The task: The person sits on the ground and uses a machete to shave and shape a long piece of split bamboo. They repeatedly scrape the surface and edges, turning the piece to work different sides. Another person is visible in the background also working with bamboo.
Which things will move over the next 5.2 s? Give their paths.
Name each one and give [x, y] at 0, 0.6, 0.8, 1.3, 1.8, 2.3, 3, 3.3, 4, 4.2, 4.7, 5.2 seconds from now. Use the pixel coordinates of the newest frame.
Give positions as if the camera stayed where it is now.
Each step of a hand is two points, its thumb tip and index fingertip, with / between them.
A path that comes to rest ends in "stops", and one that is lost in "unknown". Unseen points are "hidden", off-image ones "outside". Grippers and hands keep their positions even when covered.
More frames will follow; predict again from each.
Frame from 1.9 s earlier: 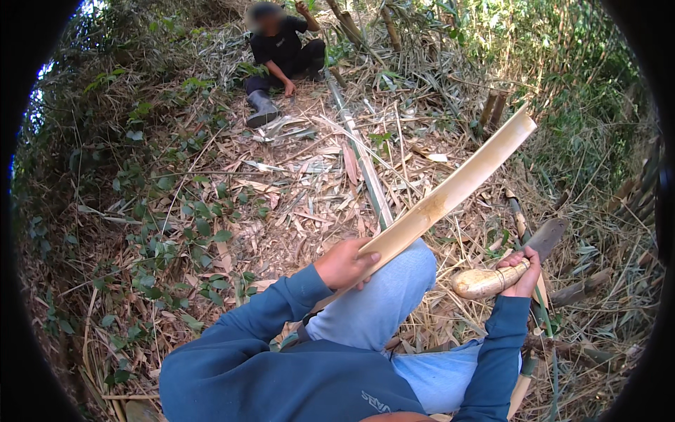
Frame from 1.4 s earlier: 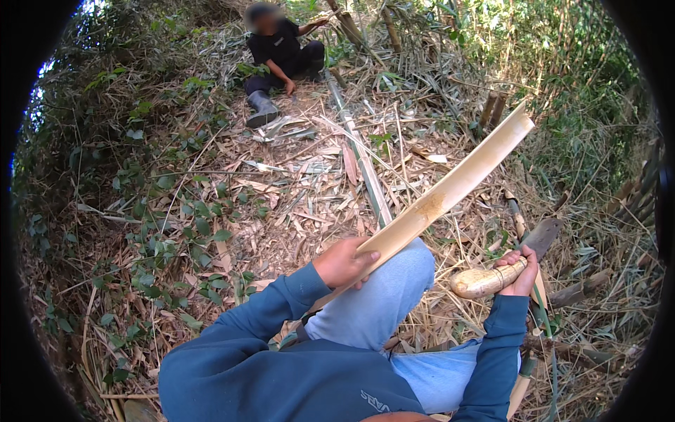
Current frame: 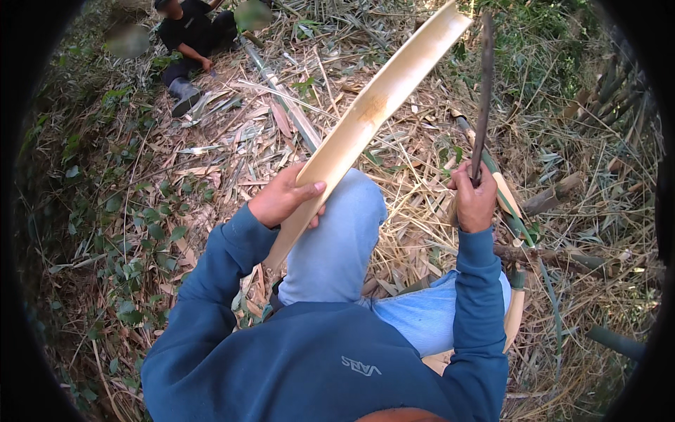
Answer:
long split bamboo piece: [369, 112] [469, 102] [486, 130] [482, 154] [486, 163] [474, 179] [480, 184] [482, 174] [489, 97] [492, 115] [508, 135] [514, 156]
machete with wooden handle: [481, 132] [496, 154] [452, 179] [465, 166] [460, 177] [507, 165] [555, 156] [586, 183] [488, 146] [474, 152] [486, 152] [566, 149]
left hand: [326, 185]/[326, 179] [436, 145]/[436, 132] [439, 172]/[442, 173] [422, 187]/[426, 180] [417, 196]/[418, 181] [413, 203]/[415, 190] [413, 208]/[418, 193] [418, 202]/[421, 186] [434, 157]/[432, 142] [432, 164]/[432, 145] [427, 173]/[434, 153] [435, 171]/[445, 156]
right hand: [457, 168]/[460, 172] [486, 204]/[494, 207] [472, 215]/[483, 216] [478, 205]/[488, 207] [479, 208]/[490, 213] [511, 203]/[516, 210] [555, 188]/[557, 199] [564, 198]/[558, 206] [505, 189]/[516, 194] [498, 188]/[511, 184] [510, 192]/[522, 198] [553, 191]/[558, 200]

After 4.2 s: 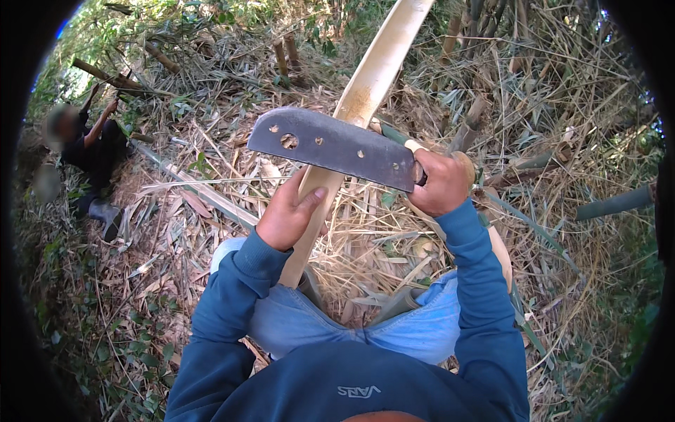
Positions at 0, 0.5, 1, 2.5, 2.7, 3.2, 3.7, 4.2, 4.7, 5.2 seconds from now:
long split bamboo piece: [356, 107] [382, 115] [398, 131] [371, 101] [396, 86] [380, 115] [373, 121] [381, 106] [385, 109] [379, 98]
machete with wooden handle: [359, 151] [368, 145] [449, 89] [407, 92] [388, 113] [472, 85] [490, 80] [519, 108] [492, 102] [487, 105]
left hand: [322, 189]/[318, 169] [324, 199]/[321, 176] [329, 194]/[330, 174] [293, 180]/[306, 140] [291, 183]/[306, 144] [293, 189]/[310, 150] [289, 190]/[308, 154] [314, 171]/[323, 150] [321, 158]/[334, 167] [322, 151]/[336, 164]
right hand: [399, 169]/[412, 157] [413, 166]/[430, 163] [457, 136]/[468, 140] [427, 133]/[448, 141] [426, 140]/[446, 147] [474, 132]/[482, 134] [495, 119]/[500, 124] [498, 111]/[491, 126] [472, 110]/[466, 126] [466, 110]/[464, 126]

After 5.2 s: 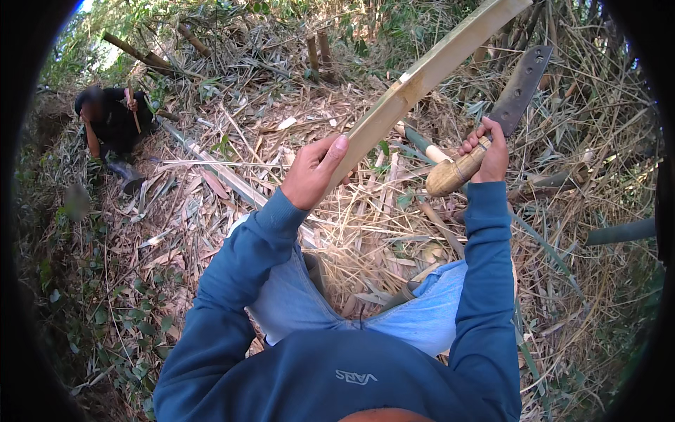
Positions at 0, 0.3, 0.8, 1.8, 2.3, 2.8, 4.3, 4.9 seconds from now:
long split bamboo piece: [402, 95] [406, 84] [406, 79] [385, 95] [406, 104] [404, 119] [398, 92] [376, 82]
machete with wooden handle: [506, 114] [502, 114] [497, 105] [416, 91] [466, 92] [440, 110] [547, 131] [368, 130]
left hand: [342, 138]/[355, 154] [352, 145]/[355, 137] [356, 147]/[353, 133] [347, 151]/[341, 129] [350, 163]/[347, 139] [356, 182]/[347, 150] [350, 150]/[352, 134] [342, 137]/[345, 142]
right hand: [486, 117]/[482, 133] [484, 119]/[479, 133] [470, 120]/[467, 132] [436, 131]/[454, 144] [478, 129]/[493, 141] [465, 142]/[479, 145] [526, 141]/[519, 149] [408, 152]/[425, 151]

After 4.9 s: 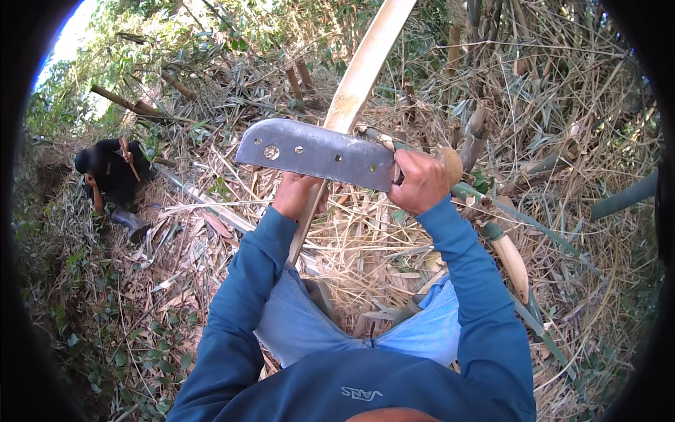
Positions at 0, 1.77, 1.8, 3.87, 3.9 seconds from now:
long split bamboo piece: [345, 108] [360, 123] [353, 139] [276, 79] [267, 78]
machete with wooden handle: [343, 156] [390, 109] [383, 118] [482, 139] [480, 138]
left hand: [321, 167]/[325, 170] [336, 171]/[338, 183] [337, 173]/[339, 185] [290, 148]/[304, 145] [284, 147]/[298, 145]
right hand: [384, 170]/[401, 166] [415, 138]/[441, 146] [413, 140]/[440, 148] [480, 125]/[483, 137] [477, 124]/[480, 137]

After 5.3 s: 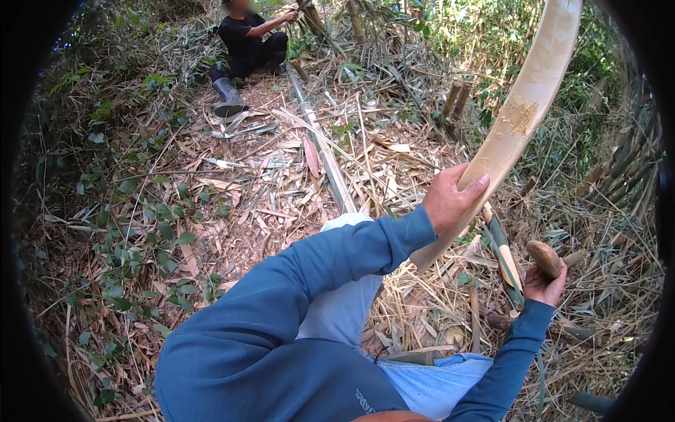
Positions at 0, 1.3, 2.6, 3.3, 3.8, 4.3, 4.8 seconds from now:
long split bamboo piece: [517, 119] [519, 123] [522, 127] stops

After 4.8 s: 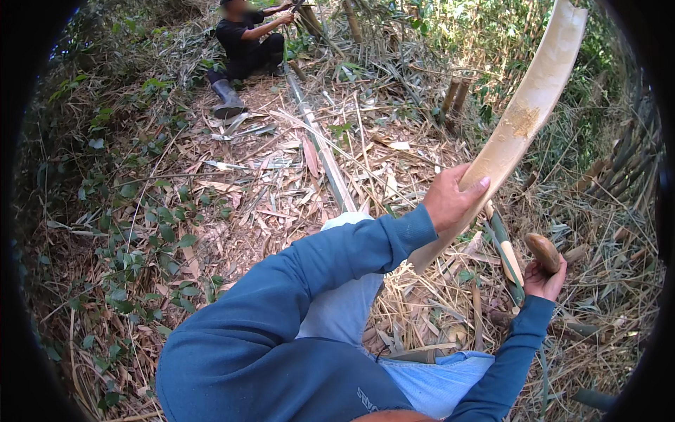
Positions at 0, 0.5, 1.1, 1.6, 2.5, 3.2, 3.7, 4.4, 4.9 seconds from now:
long split bamboo piece: [521, 122] [522, 124] [523, 126] [523, 126] [519, 124] [473, 92] [450, 103] [455, 101] [488, 124]
machete with wooden handle: [546, 258] [546, 258] [546, 258] [546, 258] [545, 261] [531, 218] [490, 204] [491, 179] [528, 162]
left hand: [489, 181]/[485, 175] [490, 181]/[487, 176] [490, 182]/[486, 176] [490, 183]/[485, 176] [489, 181]/[486, 177] [465, 152]/[465, 142] [451, 149]/[449, 135] [445, 145]/[450, 141] [456, 167]/[458, 164]
right hand: [560, 252]/[551, 249] [560, 253]/[551, 249] [560, 252]/[551, 249] [560, 253]/[551, 249] [558, 252]/[549, 252] [512, 241]/[510, 244] [473, 230]/[469, 233] [472, 200]/[466, 204] [504, 170]/[495, 176]

